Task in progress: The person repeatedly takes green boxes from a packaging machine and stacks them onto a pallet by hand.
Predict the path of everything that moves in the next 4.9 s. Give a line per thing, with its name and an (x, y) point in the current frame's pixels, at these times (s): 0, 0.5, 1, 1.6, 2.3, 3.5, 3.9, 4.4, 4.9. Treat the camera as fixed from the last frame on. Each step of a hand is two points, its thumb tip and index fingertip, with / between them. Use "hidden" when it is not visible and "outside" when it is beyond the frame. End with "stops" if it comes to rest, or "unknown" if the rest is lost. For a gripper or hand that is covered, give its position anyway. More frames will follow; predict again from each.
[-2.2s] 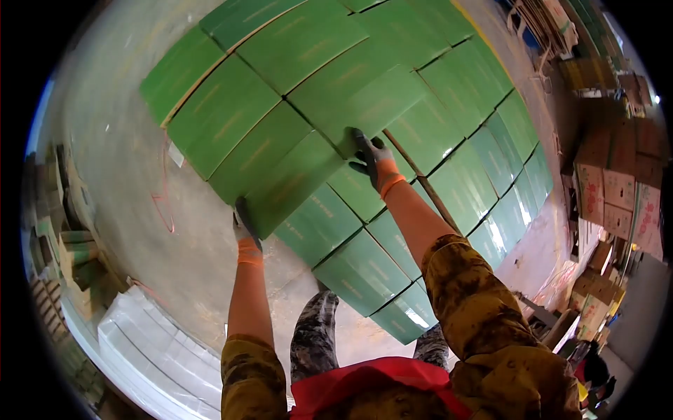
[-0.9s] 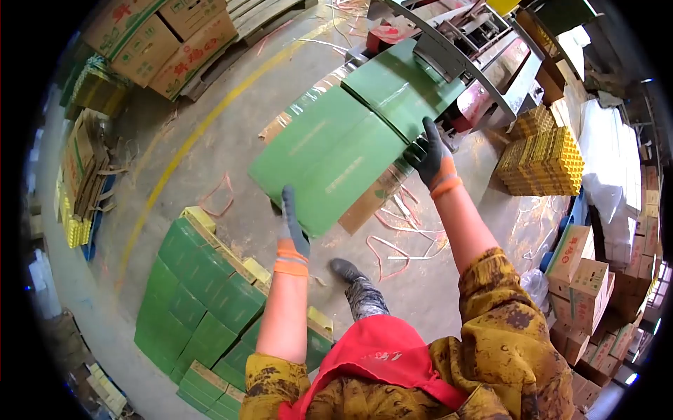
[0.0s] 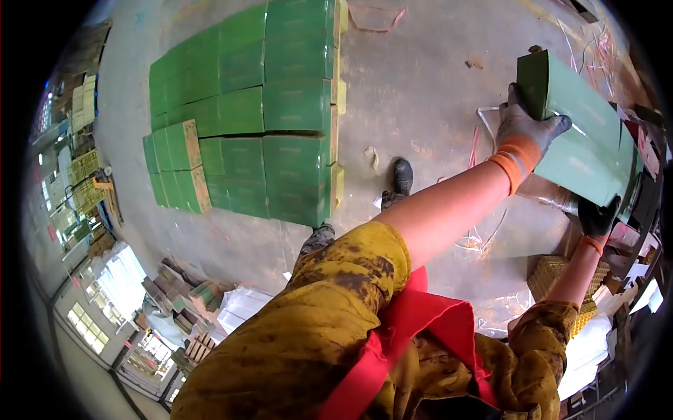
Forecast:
green cardboard box: (573, 126) (296, 170) (208, 207) (219, 193) stops
green cardboard box: (628, 168) (440, 99) (209, 153) (210, 143) stops
green cardboard box: hidden hidden hidden hidden (579, 165) (590, 129) (392, 140) (260, 209) (278, 198)
green cardboard box: hidden hidden hidden hidden hidden (629, 178) (544, 117) (260, 143) (256, 140)
left hand: (563, 123)/(517, 84) (275, 189)/(273, 172) (212, 225)/(216, 220) (224, 211)/(227, 208) (311, 171)/(314, 160) (565, 108)/(551, 95) (335, 161)/(333, 138) (249, 233)/(258, 223) (255, 226)/(253, 230)
right hand: (615, 197)/(603, 185) (438, 161)/(445, 142) (214, 166)/(220, 163) (216, 156)/(223, 153) (366, 197)/(372, 186) (617, 201)/(606, 186) (525, 172)/(520, 152) (261, 163)/(268, 157) (253, 149)/(262, 138)

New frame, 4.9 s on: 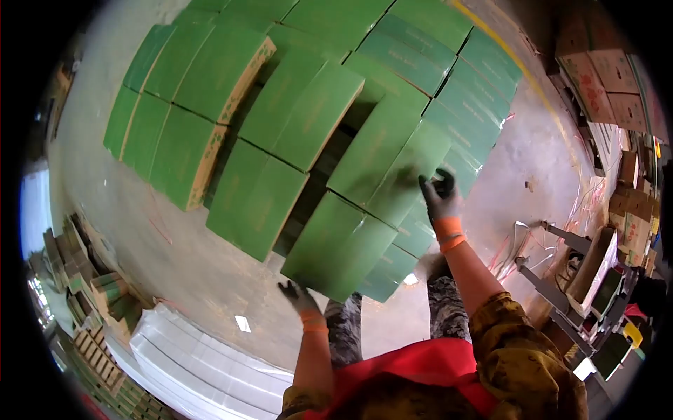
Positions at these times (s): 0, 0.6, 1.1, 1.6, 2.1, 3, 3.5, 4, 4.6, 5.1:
green cardboard box: (301, 108) (299, 105) (523, 166) (603, 372) (602, 348) stops
green cardboard box: hidden hidden (644, 302) (636, 310) (630, 297) (607, 299) (427, 305) (394, 275) (380, 273) (382, 272)
green cardboard box: hidden hidden hidden (609, 297) (609, 297) (611, 283) (476, 225) (447, 202) (435, 193) (440, 198)
left hand: (294, 279)/(277, 278) (326, 204)/(278, 186) (341, 212)/(326, 183) (613, 265)/(603, 260) (615, 273)/(612, 260) (569, 311)/(565, 287) (397, 333)/(385, 317) (371, 301)/(368, 290) (372, 303)/(382, 286) (388, 309)/(385, 294)
right hand: (420, 180)/(431, 173) (338, 85)/(343, 65) (585, 231)/(582, 196) (595, 396)/(596, 387) (615, 340)/(611, 339) (605, 306)/(602, 294) (493, 244)/(486, 233) (463, 221)/(456, 212) (457, 224)/(435, 221) (456, 232)/(444, 222)

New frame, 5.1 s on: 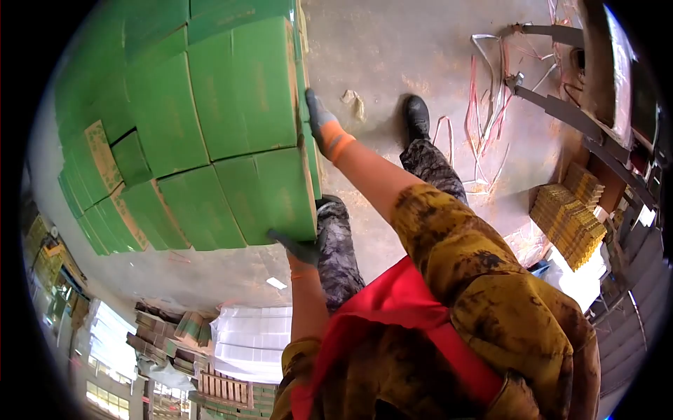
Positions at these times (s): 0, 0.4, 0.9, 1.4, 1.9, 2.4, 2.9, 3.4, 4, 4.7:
green cardboard box: (150, 216) (150, 216) (150, 216) (150, 216) (150, 216) (150, 217) (152, 214) (162, 207) hidden hidden
green cardboard box: hidden hidden hidden hidden (161, 42) (107, 150) (137, 128) (121, 154) hidden hidden
left hand: (285, 234)/(291, 213) (321, 212)/(317, 200) (624, 65)/(601, 32) unknown
right hand: (309, 101)/(300, 98) (536, 176)/(531, 150) (654, 138)/(641, 141) (660, 142)/(652, 135) outside (101, 162)/(113, 136) (111, 129)/(103, 101) (109, 140)/(92, 119) unknown

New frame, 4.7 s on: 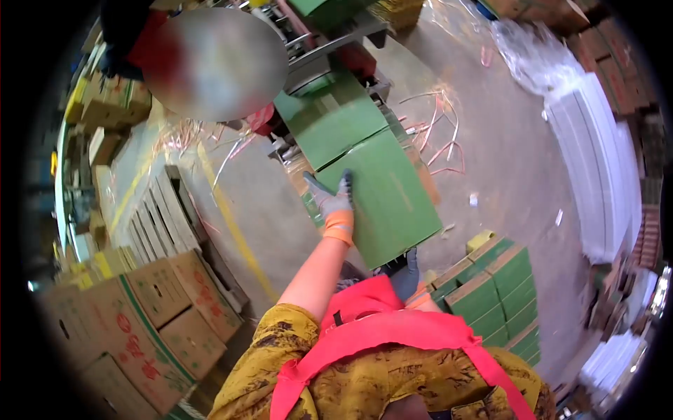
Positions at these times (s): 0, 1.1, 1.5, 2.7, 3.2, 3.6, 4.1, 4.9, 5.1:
green cardboard box: (381, 197) (403, 350) (379, 413) (451, 411) stops
green cardboard box: (330, 115) (402, 301) (424, 392) (479, 395) stops
green cardboard box: hidden hidden hidden hidden (395, 233) (393, 228) (436, 347) (435, 409) (442, 408)
green cardboard box: hidden hidden hidden hidden (351, 166) (355, 172) (452, 349) (463, 412) (467, 408)
left hand: (344, 174)/(304, 175) (383, 326)/(384, 310) (411, 399)/(411, 389) (428, 367)/(431, 359) (297, 178)/(306, 170) (339, 154)/(351, 155) (416, 331)/(415, 317) (457, 398)/(456, 393) (464, 395)/(463, 389)
right hand: (417, 249)/(399, 238) (393, 377)/(401, 369) outside/(364, 418) (440, 405)/(443, 403) (406, 267)/(416, 247) (411, 265)/(426, 250) (426, 376)/(431, 368) (419, 416)/(421, 412) (429, 415)/(430, 411)

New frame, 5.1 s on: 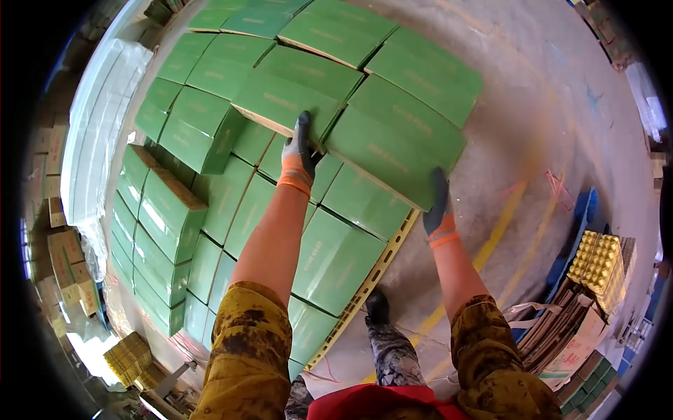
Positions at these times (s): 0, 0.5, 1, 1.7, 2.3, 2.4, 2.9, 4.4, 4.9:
green cardboard box: (396, 140) (396, 125) hidden hidden hidden hidden (397, 128) stops
green cardboard box: hidden hidden outside outside (161, 412) (175, 414) (381, 288) hidden hidden
green cardboard box: hidden hidden hidden outside (154, 410) (158, 394) (286, 198) hidden hidden
left hand: (300, 118)/(307, 121) (300, 126)/(302, 138) (172, 412)/(163, 417) outside outside/(170, 414) (177, 410)/(179, 402) (288, 247)/(293, 235) outside outside
right hand: (443, 172)/(437, 161) (441, 174)/(446, 155) (197, 383)/(194, 360) outside/(151, 415) (197, 405)/(195, 390) (226, 410)/(225, 392) (433, 301)/(433, 281) (175, 408)/(176, 393) outside/(151, 416)

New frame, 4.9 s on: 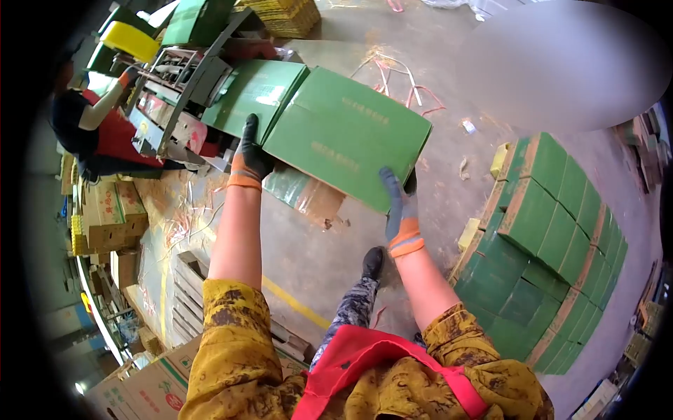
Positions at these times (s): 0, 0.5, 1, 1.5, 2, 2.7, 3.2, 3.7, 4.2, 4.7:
green cardboard box: (349, 136) (506, 310) (521, 357) (518, 337) (523, 342) stops
green cardboard box: (256, 100) (518, 261) (550, 320) (553, 303) stops
green cardboard box: hidden hidden hidden hidden (335, 133) (316, 121) (430, 211) (489, 353) (497, 332) (496, 333)
green cardboard box: hidden hidden hidden hidden hidden (242, 90) (346, 129) (529, 311) (535, 297) (535, 291)
left hand: (252, 119)/(275, 119) (488, 282)/(480, 269) (536, 325)/(531, 319) (537, 308)/(528, 302) (411, 264)/(407, 254) (224, 114)/(247, 112) (326, 173)/(340, 165) (504, 316)/(497, 306) (518, 298)/(509, 290) (457, 297)/(455, 288)
right hand: (386, 175)/(399, 157) (502, 342)/(506, 332) (503, 373)/(503, 368) (493, 351)/(497, 348) (494, 342)/(497, 340) (353, 165)/(377, 149) (448, 264)/(454, 245) (470, 374)/(471, 364) (480, 352)/(479, 343) (465, 363)/(467, 362)

